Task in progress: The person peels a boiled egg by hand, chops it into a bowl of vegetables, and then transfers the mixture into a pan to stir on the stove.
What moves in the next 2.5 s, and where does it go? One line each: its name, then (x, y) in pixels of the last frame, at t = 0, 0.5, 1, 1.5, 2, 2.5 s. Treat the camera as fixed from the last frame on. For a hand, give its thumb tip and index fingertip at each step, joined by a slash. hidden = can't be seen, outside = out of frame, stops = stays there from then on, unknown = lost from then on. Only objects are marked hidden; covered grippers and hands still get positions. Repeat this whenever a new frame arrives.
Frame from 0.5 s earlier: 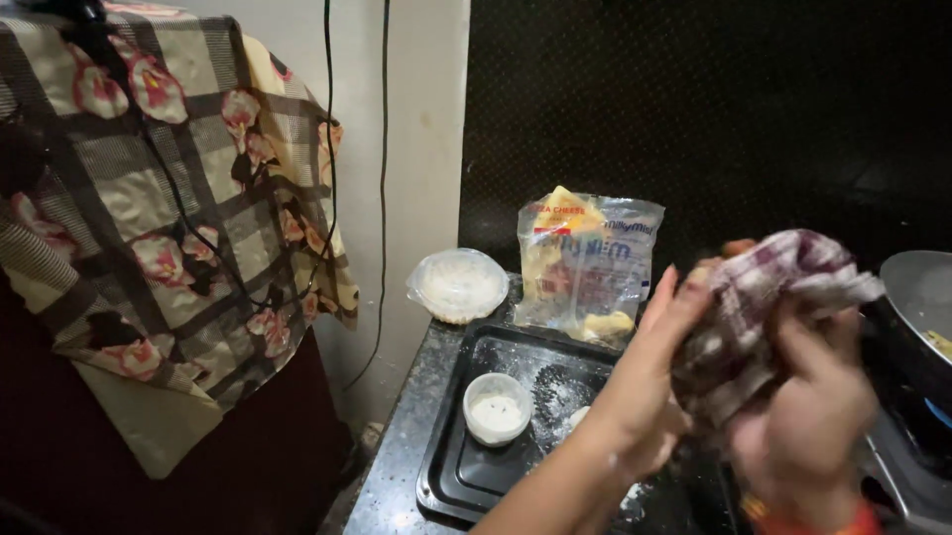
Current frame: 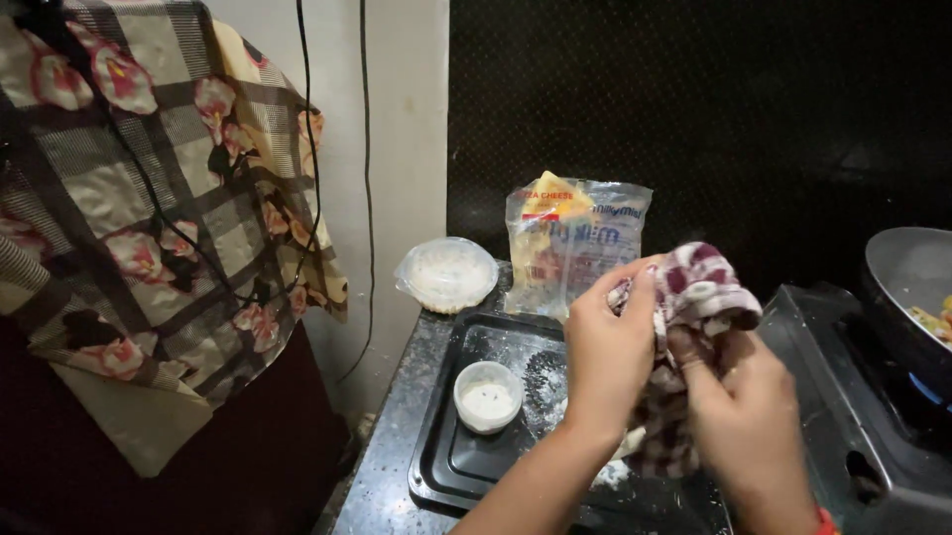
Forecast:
maroon and white checkered cloth: (690, 327) (727, 355) (827, 392) outside outside outside
left hand: (650, 272)/(658, 261) (719, 313)/(705, 255) (775, 374)/(752, 345) (858, 499)/(851, 484) outside outside
right hand: (682, 336)/(687, 322) (746, 340)/(706, 319) (815, 389)/(823, 361) (920, 509)/(912, 506) outside outside/(844, 495)

